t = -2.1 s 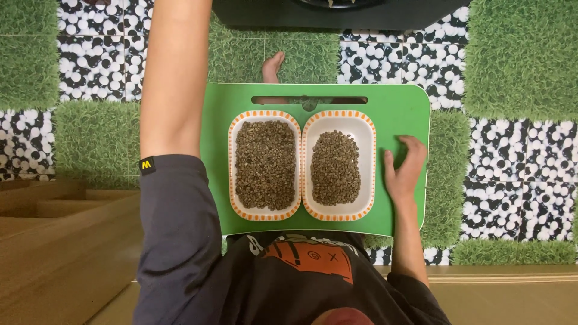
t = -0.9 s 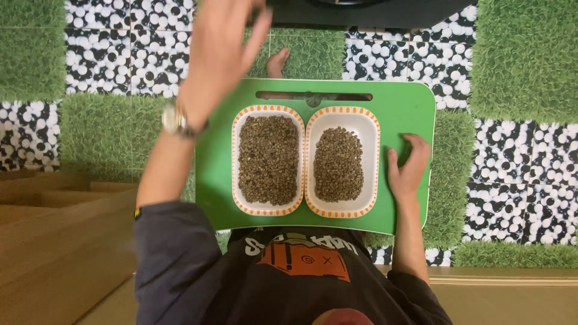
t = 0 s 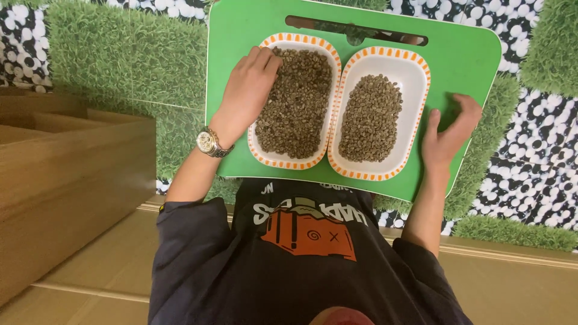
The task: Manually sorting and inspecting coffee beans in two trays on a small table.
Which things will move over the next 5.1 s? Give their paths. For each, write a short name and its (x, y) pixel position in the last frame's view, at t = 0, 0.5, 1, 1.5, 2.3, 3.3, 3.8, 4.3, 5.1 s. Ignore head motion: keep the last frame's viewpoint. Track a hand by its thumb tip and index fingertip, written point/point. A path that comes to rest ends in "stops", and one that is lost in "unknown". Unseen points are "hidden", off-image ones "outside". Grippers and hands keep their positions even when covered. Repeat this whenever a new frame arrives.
left hand: (272, 74)/(279, 63) (274, 72)/(277, 66) (268, 69)/(276, 66) (274, 77)/(279, 72) (288, 120)/(288, 118) (323, 156)/(325, 152) (329, 166)/(331, 161) (329, 164)/(331, 160) (324, 160)/(328, 155)
right hand: (434, 110)/(453, 95) (433, 108)/(451, 94) (435, 110)/(451, 96) (435, 111)/(453, 98) (437, 113)/(452, 102) (329, 157)/(335, 150) (327, 157)/(330, 156) stops

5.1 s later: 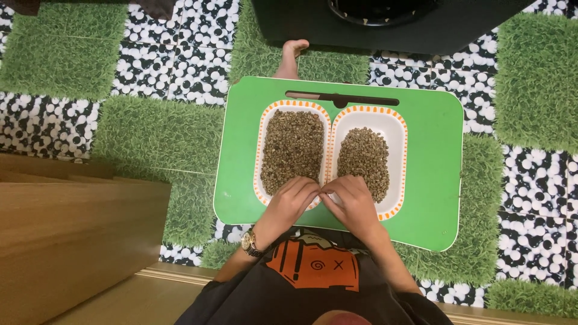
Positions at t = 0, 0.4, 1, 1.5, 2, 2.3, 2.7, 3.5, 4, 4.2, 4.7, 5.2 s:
left hand: (318, 191)/(321, 186) (318, 190)/(321, 187) (321, 189)/(322, 186) (322, 194)/(326, 184) (317, 189)/(318, 176) (296, 168)/(294, 152) (292, 169)/(296, 162) (299, 174)/(298, 169) (288, 180)/(300, 175) (288, 182)/(302, 175) (322, 188)/(345, 182) (348, 186)/(368, 180)
right hand: (322, 192)/(324, 191) (326, 189)/(329, 189) (355, 183)/(359, 179) (316, 193)/(325, 191) (324, 192)/(327, 191) (345, 183)/(348, 180) (349, 183)/(353, 178) (309, 177)/(307, 167) (307, 173)/(306, 168) (309, 174)/(304, 169) (361, 179)/(361, 174) (379, 174)/(380, 169)

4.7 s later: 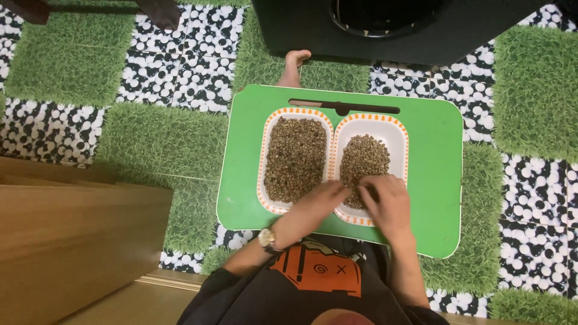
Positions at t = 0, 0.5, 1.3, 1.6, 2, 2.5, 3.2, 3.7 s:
left hand: (322, 196)/(346, 191) (348, 194)/(368, 189) (300, 179)/(292, 173) (298, 177)/(292, 175) (299, 176)/(293, 176) (299, 172)/(293, 175) (301, 174)/(298, 173) (298, 178)/(296, 178)
right hand: (361, 188)/(361, 183) (379, 183)/(379, 178) (306, 159)/(307, 145) (309, 157)/(306, 152) (313, 155)/(306, 155) (315, 157)/(302, 154) (310, 157)/(301, 156) (319, 165)/(308, 156)

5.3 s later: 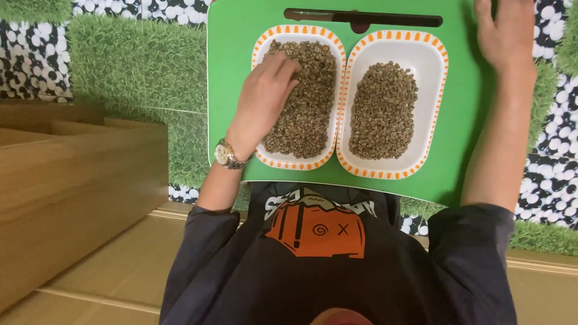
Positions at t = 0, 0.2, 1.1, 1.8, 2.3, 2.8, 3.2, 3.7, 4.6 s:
left hand: (295, 79)/(296, 70) (302, 84)/(303, 71) (307, 90)/(308, 82) (299, 87)/(307, 81) (299, 84)/(314, 80) (365, 93)/(378, 96) (371, 94)/(383, 93) (369, 101)/(376, 97) (325, 79)/(311, 60)
right hand: outside (478, 3)/outside (463, 19)/(470, 11) (464, 15)/(474, 8) (475, 19)/(477, 8) (373, 107)/(375, 97) (370, 107)/(375, 97) (374, 104)/(377, 97) (380, 100)/(384, 99)

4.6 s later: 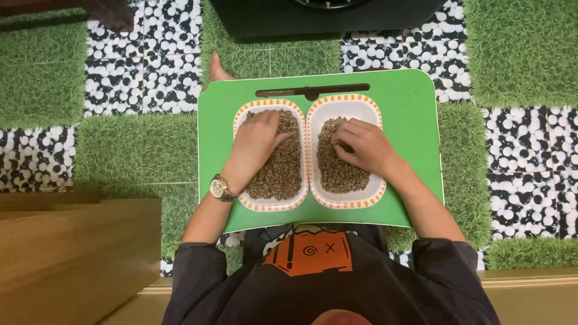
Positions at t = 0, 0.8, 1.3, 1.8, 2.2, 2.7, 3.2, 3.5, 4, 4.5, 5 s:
coffee bean: hidden hidden hidden hidden (316, 145) (340, 142) (348, 137) (352, 133) hidden hidden hidden
left hand: (290, 135)/(276, 123) (275, 140)/(274, 130) (267, 137)/(275, 133) (281, 143)/(285, 141) (312, 148)/(313, 141) (339, 144)/(334, 139) (333, 131)/(332, 130) (340, 138)/(346, 135) (266, 126)/(265, 118) (251, 143)/(259, 139) (263, 144)/(265, 140)
right hand: (335, 144)/(337, 142) (330, 142)/(337, 141) (332, 144)/(336, 142) (330, 151)/(334, 149) (332, 155)/(336, 144) (338, 146)/(343, 138) (350, 141)/(354, 132) (353, 135)/(357, 132) (351, 130)/(354, 131) stops

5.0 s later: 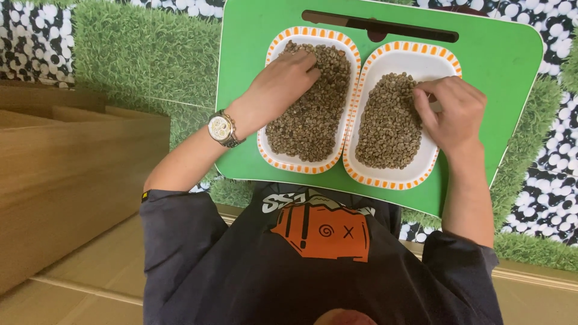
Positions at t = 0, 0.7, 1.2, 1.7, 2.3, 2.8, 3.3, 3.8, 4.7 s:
coffee bean: hidden hidden hidden hidden (330, 125) (344, 139) hidden hidden hidden
left hand: (305, 82)/(308, 77) (308, 70)/(311, 73) (302, 85)/(312, 86) (336, 122)/(342, 120) (327, 125)/(328, 123) (341, 140)/(339, 137) (361, 141)/(360, 141) (378, 133)/(397, 129) (287, 74)/(287, 59)
right hand: (419, 89)/(422, 91) (408, 89)/(409, 90) (384, 103)/(382, 100) (338, 121)/(345, 118) (384, 121)/(386, 111) (341, 142)/(344, 136) (378, 135)/(381, 132) (415, 127)/(418, 126) (332, 68)/(326, 56)

